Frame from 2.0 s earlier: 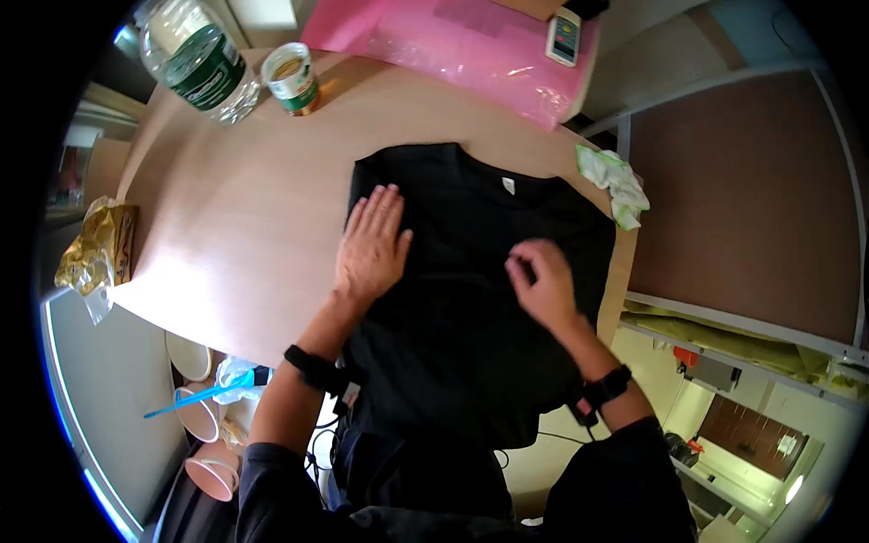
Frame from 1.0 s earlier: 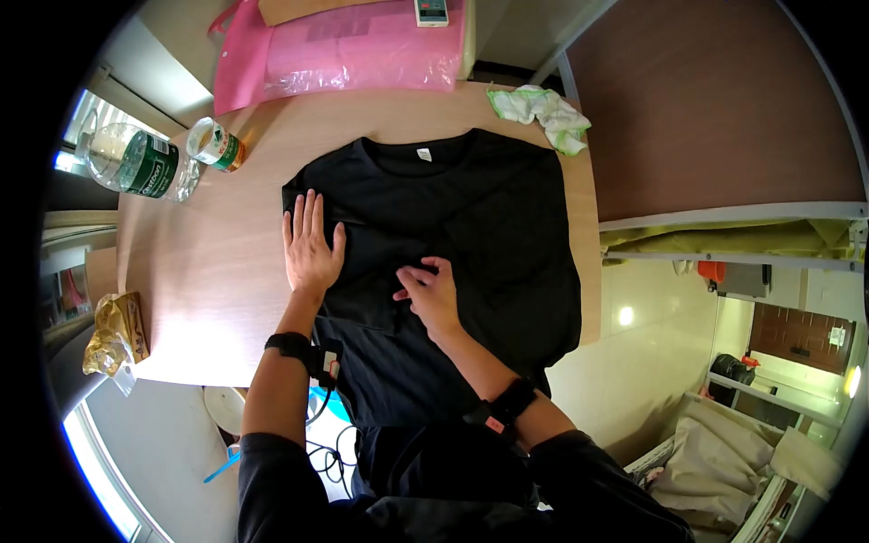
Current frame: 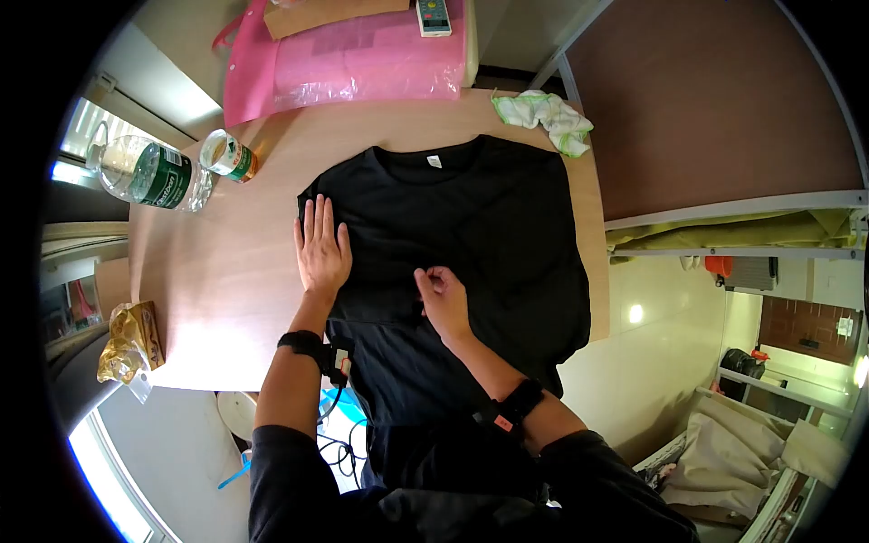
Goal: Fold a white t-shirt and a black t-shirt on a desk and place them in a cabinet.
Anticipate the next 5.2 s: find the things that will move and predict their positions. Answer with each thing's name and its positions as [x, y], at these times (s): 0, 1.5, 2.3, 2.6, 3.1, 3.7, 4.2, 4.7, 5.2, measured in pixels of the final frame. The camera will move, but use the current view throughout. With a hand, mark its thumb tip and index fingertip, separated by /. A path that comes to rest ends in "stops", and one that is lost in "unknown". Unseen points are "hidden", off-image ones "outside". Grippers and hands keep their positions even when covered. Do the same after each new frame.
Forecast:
right hand: [413, 268]/[425, 285] [435, 244]/[448, 240] [448, 298]/[438, 274] [417, 299]/[425, 262] [466, 330]/[483, 289] [488, 352]/[500, 321] [491, 360]/[508, 329] [522, 304]/[544, 274] [531, 302]/[550, 276]

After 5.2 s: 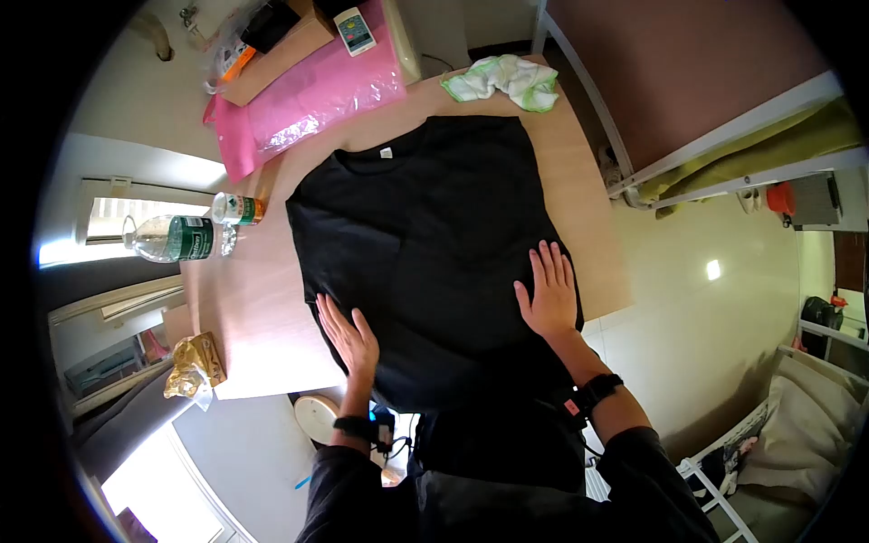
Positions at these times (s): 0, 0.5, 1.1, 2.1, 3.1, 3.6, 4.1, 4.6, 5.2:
black t-shirt: [434, 265] [434, 265] [421, 279] [450, 285] [474, 285] [463, 274] [459, 272] [447, 266] [452, 258]
left hand: [355, 307]/[325, 293] [367, 343]/[338, 323] [371, 389]/[371, 380] [376, 405]/[381, 405] [389, 409]/[387, 398] [382, 406]/[379, 394] [412, 268]/[412, 248] [395, 230]/[396, 225] [449, 199]/[431, 192]

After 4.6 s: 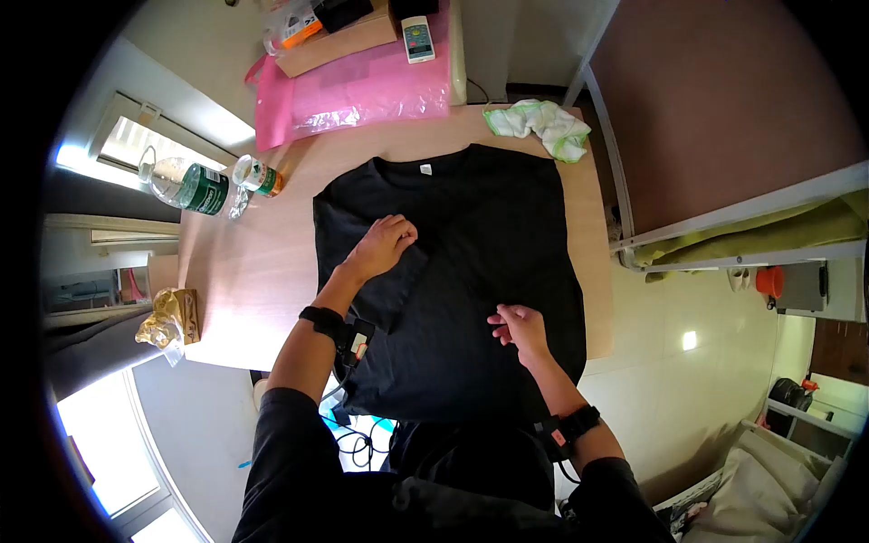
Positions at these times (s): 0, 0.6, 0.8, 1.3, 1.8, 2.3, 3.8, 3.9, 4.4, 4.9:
black t-shirt: [451, 285] [456, 278] [457, 279] [456, 283] [448, 282] [446, 288] [439, 286] [439, 286] [449, 303] [458, 352]
left hand: [411, 239]/[413, 235] [466, 223]/[451, 212] [475, 221]/[469, 227] [461, 242]/[454, 245] [479, 280]/[473, 285] [510, 312]/[506, 321] [317, 355]/[297, 341] [317, 390]/[304, 382] [372, 429]/[373, 421] [345, 458]/[347, 454]
right hand: [500, 302]/[495, 309] [510, 296]/[507, 307] [520, 305]/[519, 317] [536, 297]/[526, 306] [566, 264]/[565, 274] [574, 266]/[569, 275] [583, 354]/[609, 345] [586, 386]/[607, 377] [549, 425]/[547, 413] [588, 443]/[580, 443]

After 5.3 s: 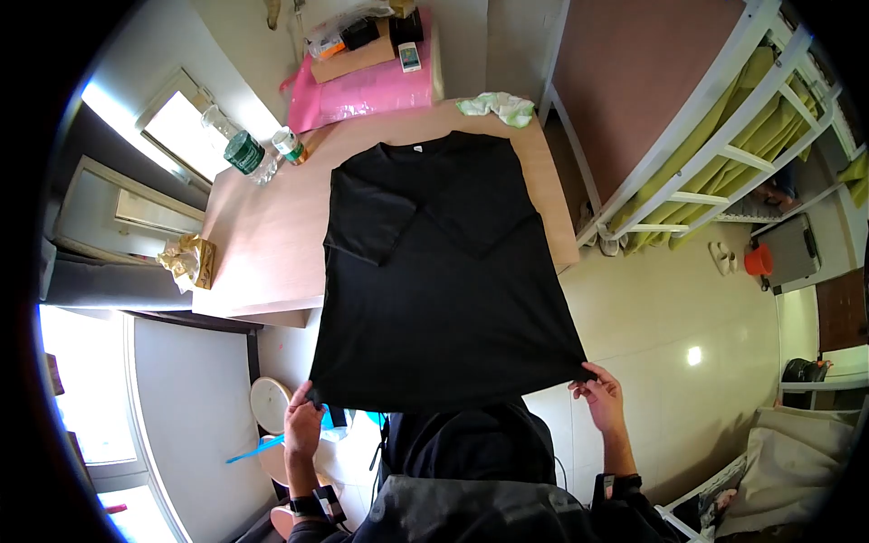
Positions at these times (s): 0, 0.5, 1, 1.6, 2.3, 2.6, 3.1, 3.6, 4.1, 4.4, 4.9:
black t-shirt: [437, 271] [435, 274] [434, 281] [422, 221] [428, 228] [428, 227] [433, 205] [432, 212] stops
left hand: [309, 400]/[308, 380] [290, 392]/[290, 383] [279, 397]/[286, 394] [267, 224]/[271, 241] [328, 194]/[325, 199] [356, 250]/[350, 233] [356, 219]/[350, 203] [367, 238]/[359, 218] [429, 222]/[422, 200] [391, 225]/[382, 205] [362, 192]/[354, 176]
right hand: [588, 377]/[582, 362] [608, 358]/[612, 352] [613, 371]/[612, 367] [572, 186]/[572, 190] [526, 161]/[542, 163] [509, 229]/[515, 204] [507, 193]/[512, 169] [517, 225]/[521, 199] [439, 220]/[444, 197] [479, 222]/[484, 197] [513, 192]/[523, 172]

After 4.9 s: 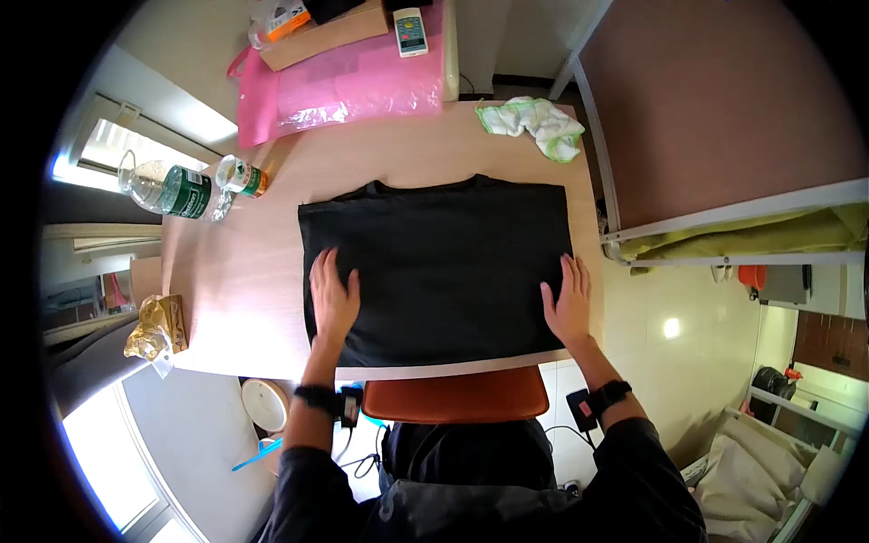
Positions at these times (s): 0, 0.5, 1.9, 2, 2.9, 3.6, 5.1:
black t-shirt: [437, 274] [435, 276] [431, 265] [431, 265] [431, 279] [515, 270] [506, 274]
left hand: [350, 269]/[335, 246] [380, 193]/[379, 181] [348, 286]/[327, 264] [343, 295]/[322, 272] [313, 324]/[309, 319] [589, 337]/[583, 311] [446, 306]/[446, 311]
right hand: [549, 280]/[566, 255] [464, 180]/[467, 162] [507, 252]/[519, 219] [509, 267]/[520, 235] [519, 323]/[528, 296] [615, 294]/[584, 282] [562, 335]/[568, 323]

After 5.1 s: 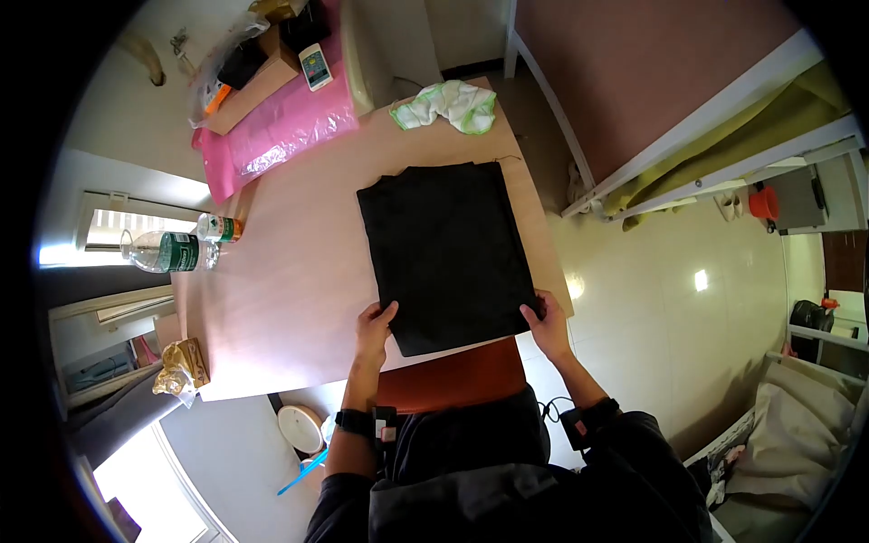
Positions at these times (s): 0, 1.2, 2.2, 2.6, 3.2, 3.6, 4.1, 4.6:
black t-shirt: [445, 255] [421, 262] [340, 284] [328, 283] [342, 274] [407, 261] [417, 257] [421, 253]
left hand: [392, 298]/[396, 302] [497, 272]/[467, 256] [271, 329]/[276, 340] [256, 335]/[258, 340] [335, 335]/[328, 314] [461, 327]/[458, 295] [483, 327]/[476, 292] [460, 300]/[456, 283]
right hand: [520, 305]/[526, 291] [447, 219]/[472, 217] [267, 218]/[280, 209] [247, 241]/[255, 234] [323, 191]/[339, 178] [436, 181]/[453, 173] [442, 171]/[453, 168] [453, 202]/[463, 171]

